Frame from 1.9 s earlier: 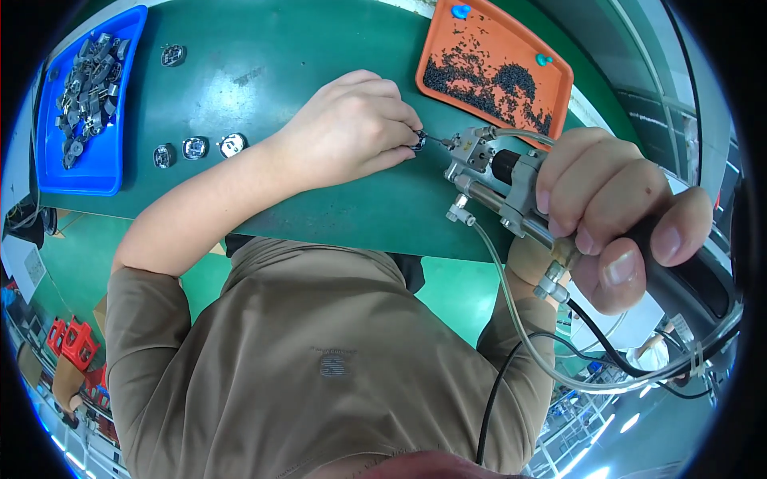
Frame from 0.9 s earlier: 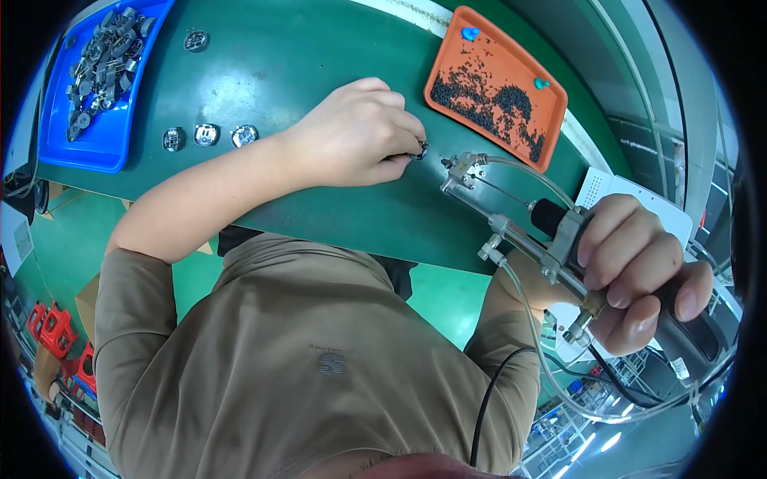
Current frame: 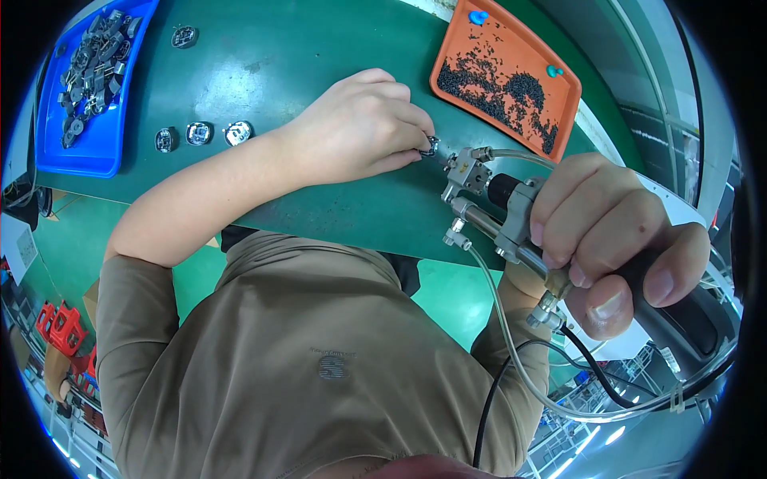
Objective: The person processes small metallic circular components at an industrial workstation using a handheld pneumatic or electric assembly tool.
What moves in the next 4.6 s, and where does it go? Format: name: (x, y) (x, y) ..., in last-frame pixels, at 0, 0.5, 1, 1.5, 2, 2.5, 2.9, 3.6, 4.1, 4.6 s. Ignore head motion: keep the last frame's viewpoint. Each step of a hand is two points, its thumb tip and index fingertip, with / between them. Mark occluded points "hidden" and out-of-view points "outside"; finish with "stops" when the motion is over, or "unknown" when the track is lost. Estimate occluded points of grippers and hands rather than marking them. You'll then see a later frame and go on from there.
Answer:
pneumatic screwdriver with black grip: (573, 234) (578, 229) (618, 296) (628, 299) (638, 268) (597, 246) (583, 222) (566, 217) (568, 204) (600, 246)
small round metal component: (429, 146) (435, 144) (232, 8) hidden hidden hidden hidden hidden hidden hidden
small round metal component: hidden hidden outside outside outside (425, 142) (426, 142) (425, 143) (430, 139) (425, 142)
left hand: (408, 156)/(415, 145) (416, 154)/(419, 145) (215, 34)/(206, 43) outside outside (407, 152)/(408, 142) (406, 153)/(409, 141) (405, 153)/(414, 140) (411, 148)/(417, 138) (405, 154)/(414, 142)
right hand: (598, 311)/(657, 299) (578, 285)/(643, 275) (650, 372)/(693, 351) (636, 354)/(684, 328) (655, 344)/(705, 317) (622, 304)/(684, 307) (613, 280)/(679, 277) (593, 281)/(649, 275) (611, 223)/(668, 223) (662, 329)/(708, 310)

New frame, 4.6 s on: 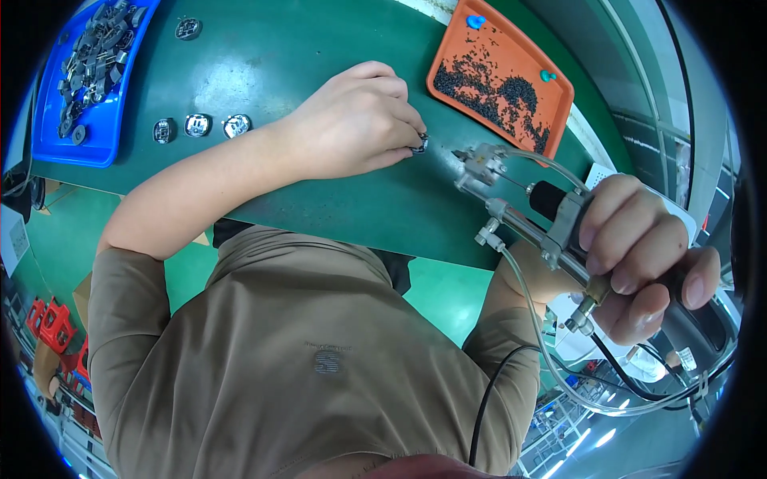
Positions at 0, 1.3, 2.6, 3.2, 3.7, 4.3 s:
pneumatic screwdriver with black grip: (591, 239) (597, 280) (572, 226) (558, 205) (607, 289) (604, 265)
small round metal component: (421, 143) hidden (423, 148) (425, 141) (371, 67) hidden
left hand: (400, 154)/(410, 142) (435, 180)/(450, 171) (405, 155)/(414, 144) (405, 152)/(415, 138) (345, 85)/(337, 84) (185, 41)/(184, 33)
right hand: (653, 317)/(698, 297) (635, 395)/(676, 364) (613, 320)/(658, 289) (582, 304)/(633, 277) (639, 363)/(671, 345) (624, 331)/(665, 309)

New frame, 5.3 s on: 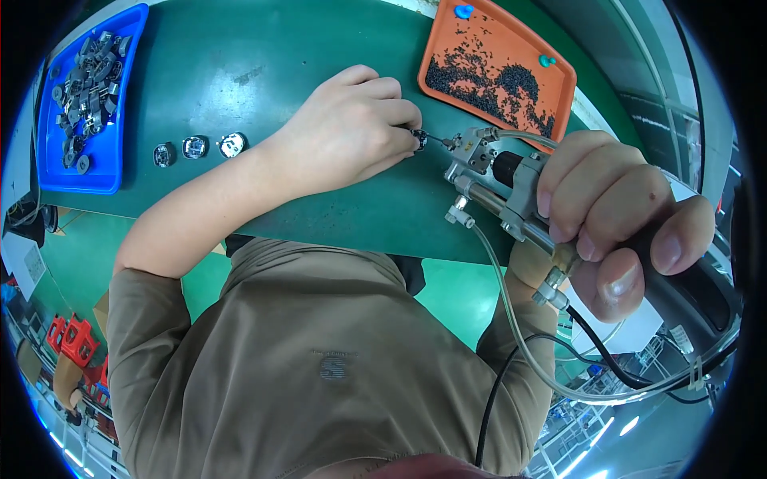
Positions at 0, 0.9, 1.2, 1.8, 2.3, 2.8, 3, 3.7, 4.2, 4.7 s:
pneumatic screwdriver with black grip: (575, 216) (618, 244) (595, 225) (550, 224) (550, 210) (617, 259) (611, 263) (598, 247) (606, 253) (588, 215)
small round metal component: (232, 145) (232, 145) (232, 145) (232, 145) (232, 145) (232, 145) (232, 145) (232, 145) (403, 121) (423, 137)
left hand: (400, 152)/(403, 144) (403, 154)/(410, 143) (401, 150)/(409, 139) (403, 153)/(409, 140) (406, 149)/(415, 136) (351, 108)/(348, 101) (109, 53)/(102, 49) (211, 165)/(202, 155) (379, 134)/(380, 124) (402, 150)/(408, 137)
right hand: (613, 284)/(669, 259) (689, 315)/(725, 300) (663, 310)/(699, 287) (613, 322)/(661, 285) (611, 309)/(651, 278) (674, 336)/(702, 312) (655, 329)/(690, 299) (654, 340)/(698, 300) (651, 323)/(698, 298) (621, 253)/(681, 237)

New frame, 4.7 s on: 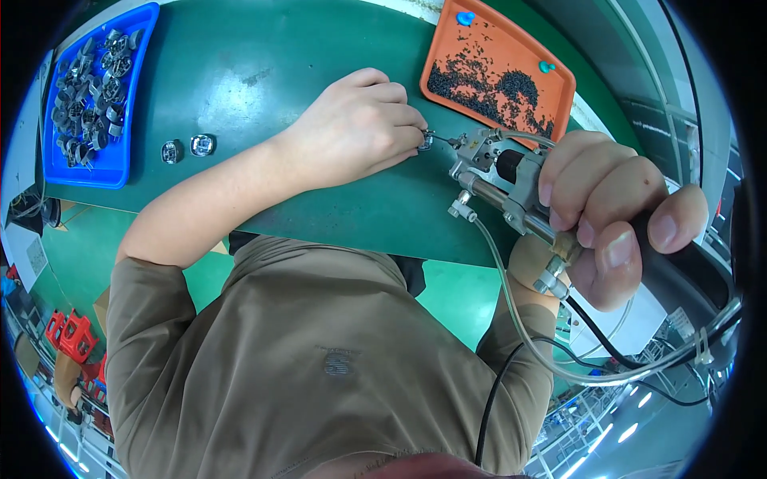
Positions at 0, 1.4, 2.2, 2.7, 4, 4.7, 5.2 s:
pneumatic screwdriver with black grip: (578, 210) (580, 216) (594, 263) (627, 261) (614, 275) (598, 232) (559, 222)
left hand: (404, 153)/(409, 140) (409, 149)/(415, 138) (436, 171)/(438, 166) (435, 102)/(456, 78) (450, 102)/(474, 67) (411, 155)/(415, 145) (411, 156)/(417, 146)
right hand: (612, 246)/(668, 227) (655, 286)/(687, 261) (645, 386)/(678, 353) (649, 297)/(693, 287) (643, 362)/(680, 351) (665, 296)/(705, 275) (614, 316)/(669, 279)

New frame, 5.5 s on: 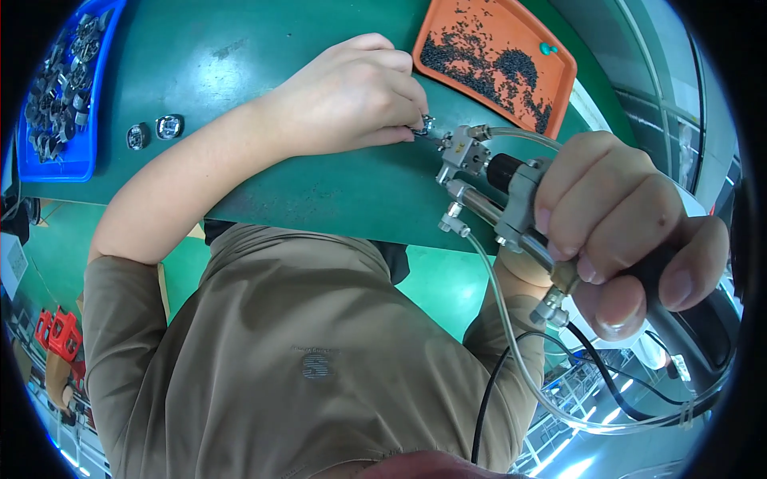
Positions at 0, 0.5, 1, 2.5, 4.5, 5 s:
pneumatic screwdriver with black grip: (575, 219) (576, 227) (607, 274) (612, 234) (572, 198) (569, 192)
small round metal component: (169, 127) (169, 127) (169, 127) (406, 117) stops
right hand: (615, 333)/(670, 309) (587, 290)/(655, 274) (636, 353)/(689, 338) (644, 322)/(708, 295) (630, 315)/(691, 304) (621, 299)/(678, 277)

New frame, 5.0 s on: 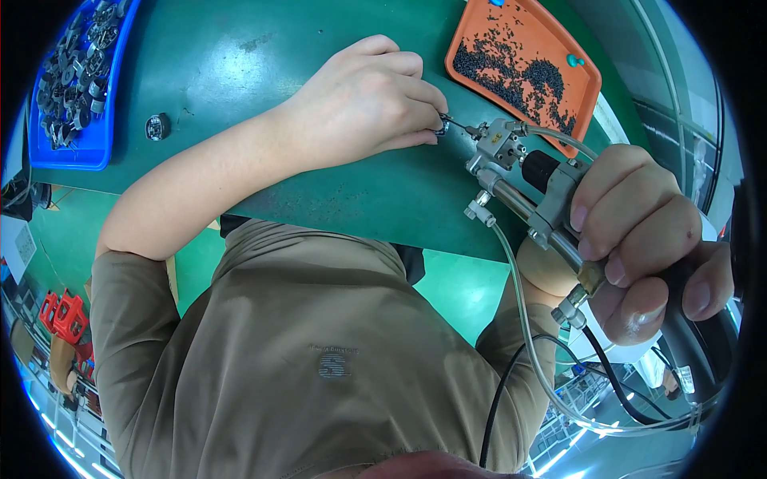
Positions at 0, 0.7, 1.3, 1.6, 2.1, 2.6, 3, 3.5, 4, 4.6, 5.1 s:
pneumatic screwdriver with black grip: (602, 223) (628, 265) (602, 245) (593, 245) (613, 266) (660, 291) (672, 323) (679, 297) (641, 282) (617, 257) (615, 248)
small round metal component: (440, 125) (440, 124) (443, 126) (444, 130) (456, 134) hidden hidden hidden hidden hidden hidden
small round metal component: hidden hidden hidden hidden hidden outside outside outside (435, 136) stops
left hand: (419, 138)/(425, 122) (415, 135)/(428, 125) (421, 137)/(431, 126) (421, 140)/(431, 129) (428, 143)/(437, 135) (144, 5)/outside outside outside (417, 148)/(418, 137) stops
right hand: (638, 324)/(688, 310) (670, 377)/(713, 368) (649, 350)/(706, 328) (637, 349)/(694, 323) (593, 344)/(660, 327) (683, 352)/(709, 327) (666, 347)/(710, 325) unknown

